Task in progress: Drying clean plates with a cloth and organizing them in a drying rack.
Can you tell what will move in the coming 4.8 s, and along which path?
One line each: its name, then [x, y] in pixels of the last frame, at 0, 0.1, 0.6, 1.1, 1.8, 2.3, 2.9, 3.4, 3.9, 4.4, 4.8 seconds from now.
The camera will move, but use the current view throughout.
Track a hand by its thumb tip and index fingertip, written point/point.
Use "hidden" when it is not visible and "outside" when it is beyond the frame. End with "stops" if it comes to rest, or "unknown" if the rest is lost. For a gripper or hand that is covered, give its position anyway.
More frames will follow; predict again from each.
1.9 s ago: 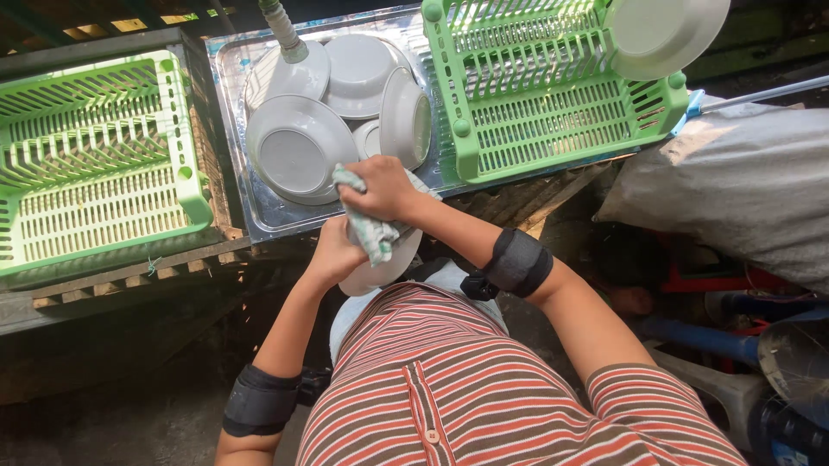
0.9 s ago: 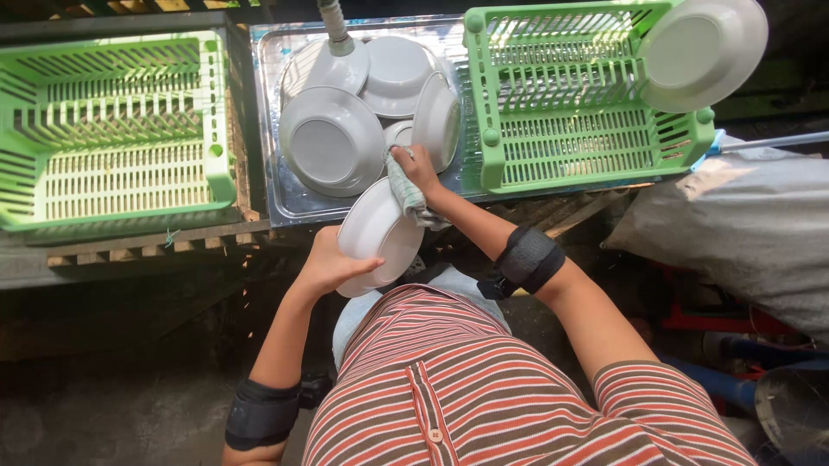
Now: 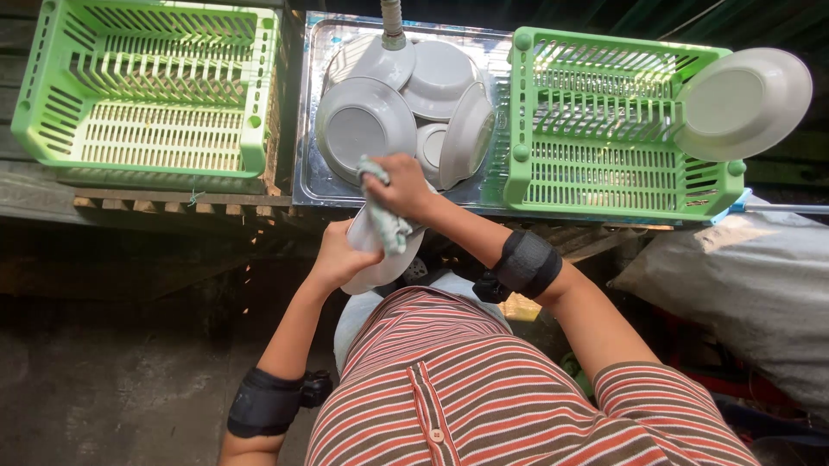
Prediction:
white deep plate with rooster motif: [382, 249] [379, 251] [369, 223] [384, 225] [374, 194] [380, 166] [389, 194] [372, 165] [339, 179] [343, 192] [394, 190]
green checked dish cloth: [386, 217] [386, 235] [413, 187] [402, 179] [422, 182] [401, 180] [441, 156] [405, 205] [397, 221] [332, 185] [337, 203]
left hand: [384, 253]/[380, 235] [386, 242]/[381, 227] [370, 246]/[363, 225] [380, 244]/[383, 215] [362, 208]/[361, 178] [331, 162]/[355, 151] [334, 164]/[356, 159] [312, 138]/[358, 151] [304, 200]/[308, 179] [274, 201]/[298, 183] [325, 199]/[346, 187]
right hand: [365, 180]/[367, 172] [345, 212]/[356, 200] [393, 151]/[395, 146] [382, 137]/[393, 151] [423, 133]/[416, 154] [346, 220]/[325, 157] [419, 120]/[431, 114] [400, 195]/[386, 167] [375, 221]/[359, 203] [311, 206]/[314, 151] [335, 213]/[335, 187]

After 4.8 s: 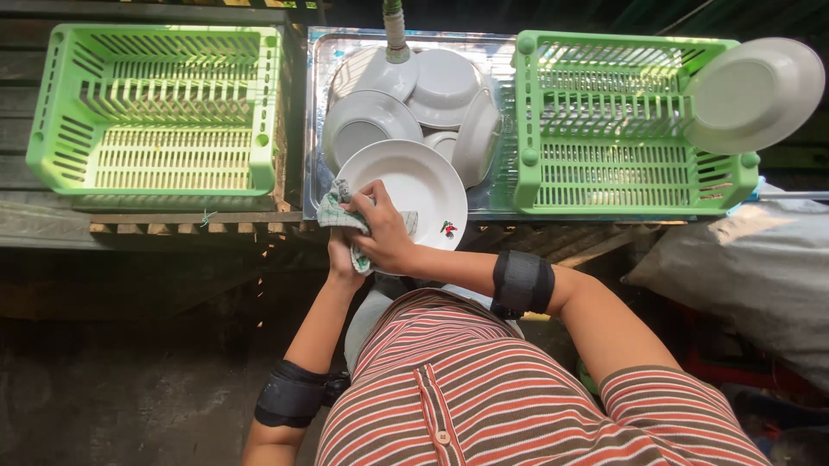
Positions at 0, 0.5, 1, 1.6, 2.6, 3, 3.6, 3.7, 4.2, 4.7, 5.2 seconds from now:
white deep plate with rooster motif: [404, 202] [427, 200] [414, 198] [458, 209] [464, 242] [462, 225] [469, 185] [469, 186] [475, 181] [481, 192] [492, 223]
green checked dish cloth: [350, 220] [388, 199] [413, 229] [450, 206] [455, 195] [480, 188] [500, 212] [496, 218] [485, 232] [529, 199] [513, 174]
left hand: [336, 215]/[356, 201] [352, 201]/[386, 190] [342, 201]/[370, 189] [394, 183]/[418, 181] [436, 214]/[455, 195] [428, 207]/[456, 183] [426, 187]/[446, 158] [427, 190]/[444, 158] [452, 232]/[430, 181] [456, 166]/[463, 153] [482, 195]/[484, 176]
right hand: [348, 230]/[347, 204] [370, 199]/[378, 175] [380, 215]/[386, 206] [424, 212]/[437, 192] [467, 186]/[460, 170] [478, 184]/[494, 169] [500, 204]/[502, 199] [498, 209]/[500, 204] [489, 219]/[491, 214] [522, 195]/[537, 178] [499, 174]/[501, 156]

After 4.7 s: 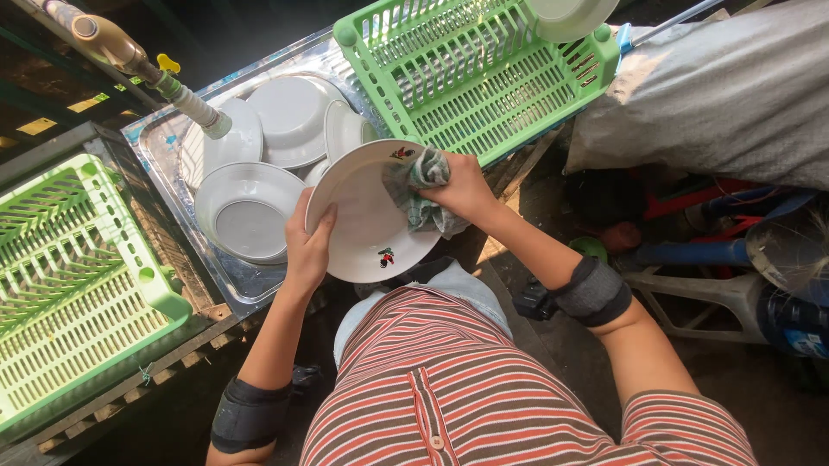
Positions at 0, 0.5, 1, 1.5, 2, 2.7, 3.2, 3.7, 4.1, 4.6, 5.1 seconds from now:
white deep plate with rooster motif: [376, 212] [402, 236] [399, 238] [396, 238] [386, 223] [395, 236] [391, 226] [381, 210] [410, 239] [409, 254] [399, 243]
green checked dish cloth: [422, 189] [391, 182] [391, 187] [389, 189] [405, 178] [383, 188] [379, 178] [398, 166] [401, 195] [399, 207] [415, 198]
left hand: [335, 208]/[335, 190] [376, 218]/[367, 199] [377, 227]/[371, 195] [362, 219]/[366, 198] [356, 218]/[359, 188] [368, 231]/[366, 193] [360, 253]/[357, 183] [356, 254]/[336, 190] [372, 245]/[359, 210] [366, 237]/[367, 217] [348, 236]/[347, 229]
right hand: [414, 190]/[418, 165] [379, 188]/[368, 175] [391, 198]/[391, 161] [392, 187]/[391, 155] [407, 176]/[412, 142] [387, 182]/[377, 163] [382, 177]/[379, 140] [381, 161]/[390, 138] [397, 189]/[393, 165] [395, 209]/[401, 182] [405, 202]/[401, 178]

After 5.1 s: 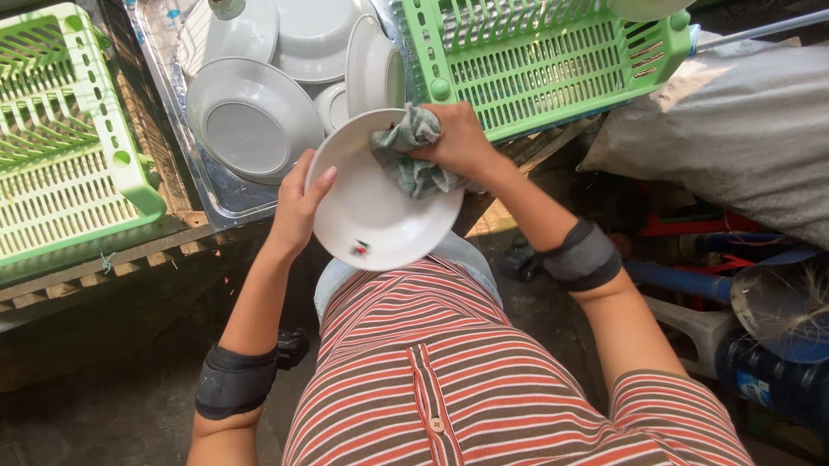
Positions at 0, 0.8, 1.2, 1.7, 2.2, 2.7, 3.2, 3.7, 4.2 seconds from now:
white deep plate with rooster motif: [385, 194] [378, 226] [390, 197] [390, 213] [380, 215] [387, 200] [346, 134] [387, 157] [355, 175]
green checked dish cloth: [414, 151] [413, 184] [421, 158] [407, 162] [427, 186] [420, 153] [433, 149] [351, 149] [360, 129]
left hand: [332, 172]/[335, 165] [330, 169]/[348, 163] [319, 149]/[338, 151] [363, 156]/[376, 145] [336, 166]/[352, 164] [362, 141]/[372, 128] [264, 107]/[288, 98] [307, 131]/[333, 133] [280, 163]/[308, 160]
right hand: [403, 153]/[405, 126] [405, 185]/[416, 161] [410, 156]/[418, 130] [401, 163]/[407, 137] [420, 187]/[425, 159] [412, 158]/[425, 132] [429, 138]/[437, 123] [342, 175]/[343, 127] [363, 150]/[351, 128]

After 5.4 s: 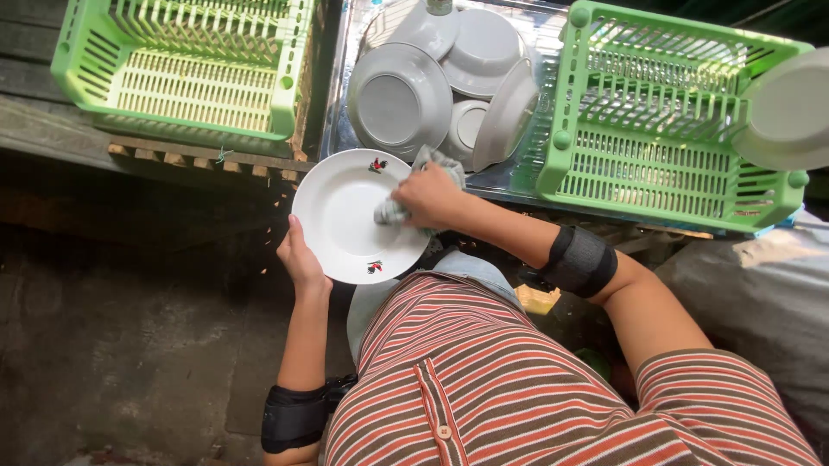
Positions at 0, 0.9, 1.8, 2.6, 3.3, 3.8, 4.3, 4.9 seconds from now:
white deep plate with rooster motif: [360, 216] [276, 271] [298, 234] [471, 243] [609, 417] [706, 384] [785, 277] outside
green checked dish cloth: [417, 189] [326, 165] [340, 156] [395, 161] stops
left hand: [291, 218]/[314, 209] [206, 302]/[229, 284] [227, 232]/[252, 225] [427, 189]/[442, 192] [591, 377]/[591, 354] [671, 336]/[674, 312] [723, 251]/[704, 218] outside
right hand: [407, 227]/[399, 202] [331, 187]/[305, 152] [332, 194]/[328, 147] [528, 279]/[547, 244] outside/[662, 448] outside/[753, 429] [797, 344]/[824, 329] outside

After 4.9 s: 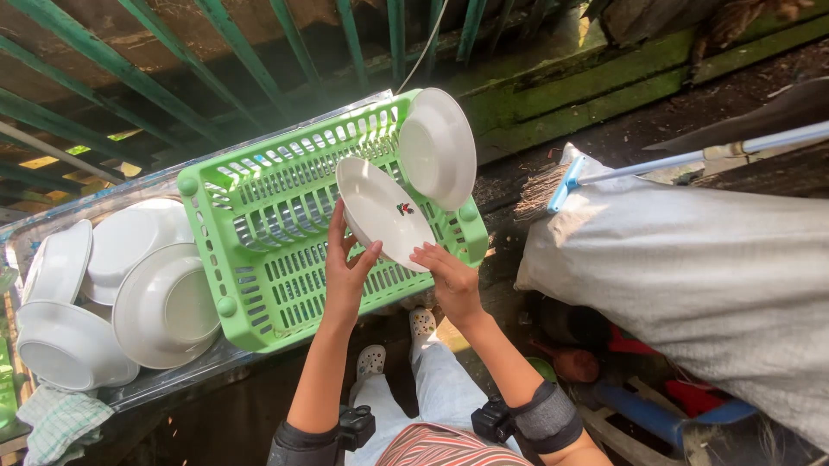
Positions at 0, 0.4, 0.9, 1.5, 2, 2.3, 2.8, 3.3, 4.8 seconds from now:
white deep plate with rooster motif: [385, 215] [392, 176] [405, 151] [418, 140] [418, 150] stops
white deep plate: [168, 306] [168, 306] [168, 306] [168, 306] [168, 306] [168, 306] [168, 306] [168, 306] [186, 294]
left hand: [379, 245]/[341, 201] [405, 207]/[360, 159] [438, 179]/[390, 126] [456, 172]/[413, 124] [421, 200]/[375, 161] [357, 277]/[335, 250] [234, 362]/[218, 336] [142, 383]/[142, 362] [71, 400]/[84, 382]
right hand: [432, 266]/[415, 254] [428, 234]/[416, 221] [430, 227]/[426, 225] [426, 224]/[427, 207] [463, 215]/[456, 198] [432, 229]/[419, 217] [319, 307]/[303, 297] [208, 364]/[198, 320] [178, 325]/[188, 259]

